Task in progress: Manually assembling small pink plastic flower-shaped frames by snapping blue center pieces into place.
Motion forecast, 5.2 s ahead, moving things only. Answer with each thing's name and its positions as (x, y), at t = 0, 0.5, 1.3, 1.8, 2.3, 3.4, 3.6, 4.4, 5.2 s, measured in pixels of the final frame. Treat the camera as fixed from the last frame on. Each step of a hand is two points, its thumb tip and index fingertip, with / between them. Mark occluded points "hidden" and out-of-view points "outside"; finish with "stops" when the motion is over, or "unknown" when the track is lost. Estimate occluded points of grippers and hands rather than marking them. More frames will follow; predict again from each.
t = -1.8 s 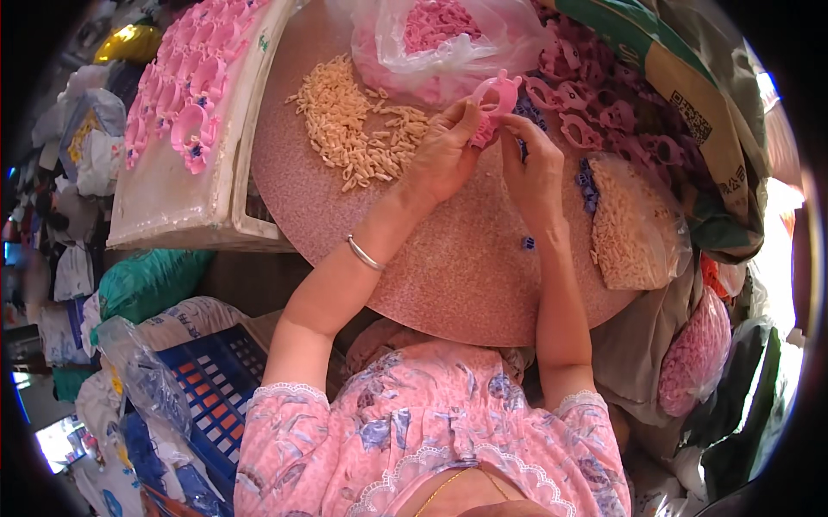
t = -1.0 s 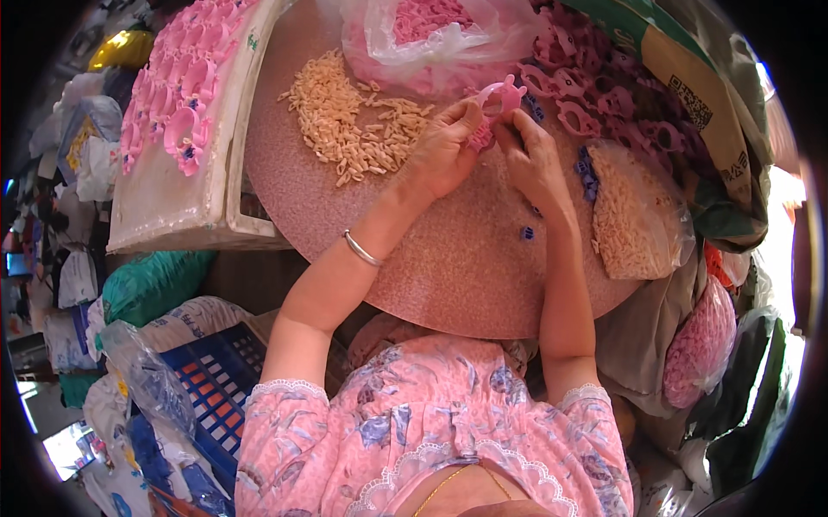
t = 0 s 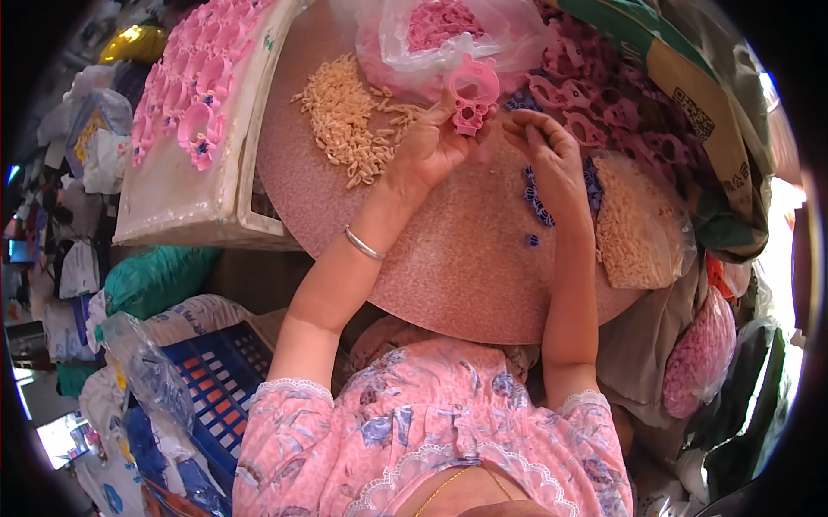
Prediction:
pink plastic ring frame with ears: (472, 94) (489, 105) (495, 110) (507, 121) (499, 113) (509, 114) (506, 113) (468, 95) (440, 82)
small blue center piece: hidden (495, 127) (488, 129) (494, 150) (489, 137) (496, 139) (495, 136) (466, 113) (440, 98)
left hand: (443, 88)/(470, 87) (459, 94)/(488, 87) (466, 99)/(494, 93) (486, 113)/(507, 113) (475, 105)/(496, 98) (484, 109)/(510, 106) (483, 107)/(509, 104) (444, 88)/(472, 92) (410, 74)/(440, 73)
right hand: (523, 121)/(515, 112) (502, 130)/(504, 118) (504, 133)/(503, 122) (515, 141)/(499, 125) (499, 139)/(503, 127) (505, 136)/(514, 124) (510, 134)/(522, 121) (561, 134)/(566, 121) (548, 171)/(543, 163)

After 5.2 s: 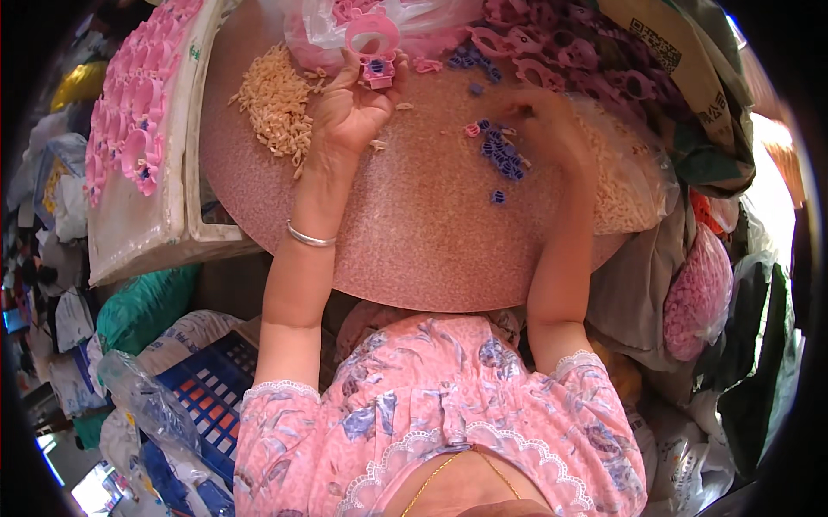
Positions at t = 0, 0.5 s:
pink plastic ring frame with ears: (374, 50) (401, 56)
small blue center piece: (376, 67) (402, 70)
left hand: (341, 49)/(374, 42) (415, 72)/(418, 63)
right hand: (505, 122)/(499, 114) (488, 106)/(481, 95)

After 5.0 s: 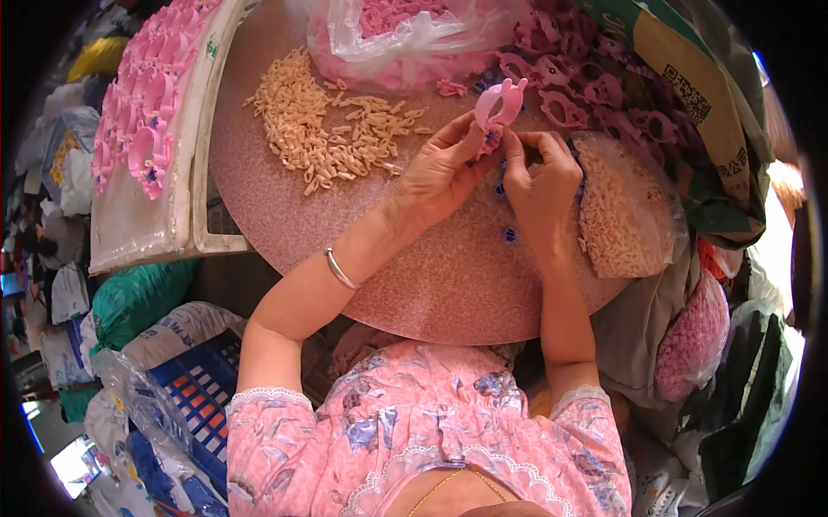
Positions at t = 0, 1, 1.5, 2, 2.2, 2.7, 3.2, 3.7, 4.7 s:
pink plastic ring frame with ears: (497, 114) (497, 112) (488, 105) (358, 39) (408, 55) (465, 92) (474, 99) (478, 95) (477, 92)
small blue center piece: (490, 138) (489, 135) (483, 128) (366, 57) (409, 77) (458, 113) (465, 123) (467, 134) (468, 115)
small beige plastic peg: hidden hidden hidden hidden (449, 93) (490, 76) (467, 99) hidden hidden
left hand: (475, 124)/(489, 110) (471, 118)/(492, 118) (465, 110)/(485, 107) (338, 53)/(359, 43) (382, 68)/(406, 56) (436, 94)/(459, 88) (445, 100)/(467, 98) (455, 106)/(476, 96) (441, 92)/(470, 82)
right hand: (511, 134)/(520, 139) (530, 125)/(544, 123) (512, 128)/(527, 119) (444, 123)/(431, 112) (471, 103)/(463, 94) (497, 102)/(491, 77) (491, 108)/(483, 98) (482, 120)/(473, 113) (487, 97)/(498, 73)

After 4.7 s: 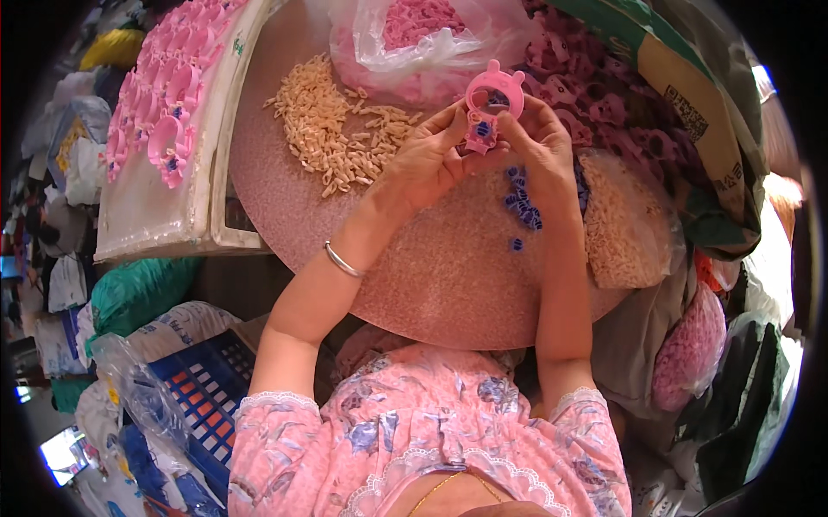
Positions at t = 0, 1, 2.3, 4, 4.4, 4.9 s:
pink plastic ring frame with ears: (490, 107) (493, 102) (487, 101) (492, 104) (456, 100) (422, 95)
small blue center piece: (481, 129) hidden hidden hidden hidden (412, 107)
left hand: (458, 106)/(484, 98) (477, 125)/(484, 97) (472, 117)/(482, 95) (500, 150)/(493, 100) (490, 141)/(470, 109) (400, 86)/(414, 88)
right hand: (500, 113)/(511, 91) (507, 121)/(508, 119) (501, 123)/(501, 118) (508, 108)/(495, 114) (502, 107)/(479, 103) (519, 121)/(519, 102)

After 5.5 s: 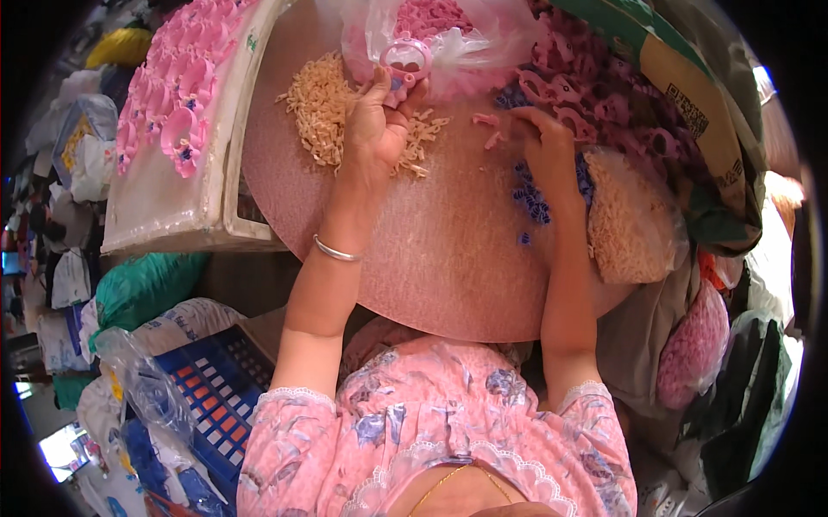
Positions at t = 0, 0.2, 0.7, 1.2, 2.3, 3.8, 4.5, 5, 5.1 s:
pink plastic ring frame with ears: (404, 70) (434, 84) (468, 93) (486, 98) (453, 83) (496, 108) (503, 117) (506, 108) (495, 102)
small blue center piece: (396, 84) (428, 96) (453, 110) hidden hidden hidden hidden hidden hidden
small pink plastic clip: (493, 140) (490, 140) (481, 125) (490, 123) hidden hidden hidden hidden hidden
small pink plastic clip: (485, 119) (485, 119) hidden hidden hidden (499, 125) (511, 131) hidden hidden
left hand: (382, 68)/(394, 66) (413, 74)/(423, 74) (444, 88)/(459, 92) (468, 100)/(479, 94) (436, 86)/(446, 83) (483, 124)/(494, 106) (484, 140)/(494, 117) (494, 133)/(501, 108) (483, 130)/(495, 109)
right hand: (508, 135)/(506, 116) (502, 139)/(499, 128) (489, 136)/(487, 120) (493, 128)/(500, 118) (503, 130)/(491, 103) (512, 126)/(511, 114) (513, 129)/(520, 118) (505, 118)/(523, 96) (495, 117)/(518, 95)

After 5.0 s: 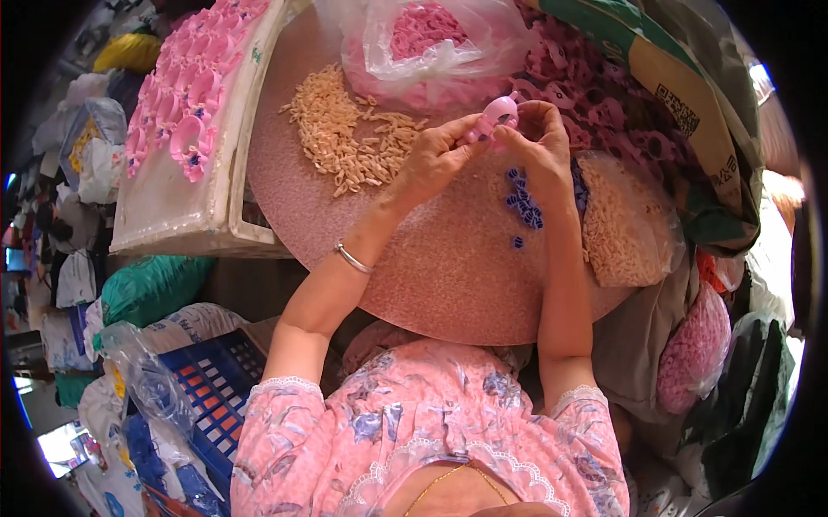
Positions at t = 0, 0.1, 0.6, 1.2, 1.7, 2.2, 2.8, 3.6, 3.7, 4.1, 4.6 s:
pink plastic ring frame with ears: (495, 119) (485, 113) (301, 45) (139, 144) hidden hidden hidden hidden hidden hidden hidden
pink plastic ring frame with ears: (567, 134) (567, 134) (567, 134) (567, 134) (567, 134) (567, 134) (504, 139) (447, 119) (454, 121) (465, 120) (468, 119)
small blue center piece: hidden hidden hidden hidden hidden hidden hidden hidden (500, 130) (464, 142) (468, 142)
left hand: (484, 144)/(491, 119) (474, 141)/(486, 120) (310, 58)/(306, 55) (160, 149)/(159, 132) (138, 130)/(127, 108) (463, 116)/(472, 98) (484, 134)/(479, 103) (413, 98)/(452, 99) (418, 98)/(457, 99) (427, 100)/(465, 96) (428, 97)/(469, 91)
right hand: (495, 128)/(512, 106) (486, 128)/(509, 105) (552, 109)/(568, 89) (520, 112)/(518, 106) (546, 103)/(541, 98) (606, 116)/(597, 110) (511, 123)/(511, 117) (495, 156)/(493, 140) (494, 142)/(492, 128) (476, 145)/(478, 127) (475, 140)/(483, 134)

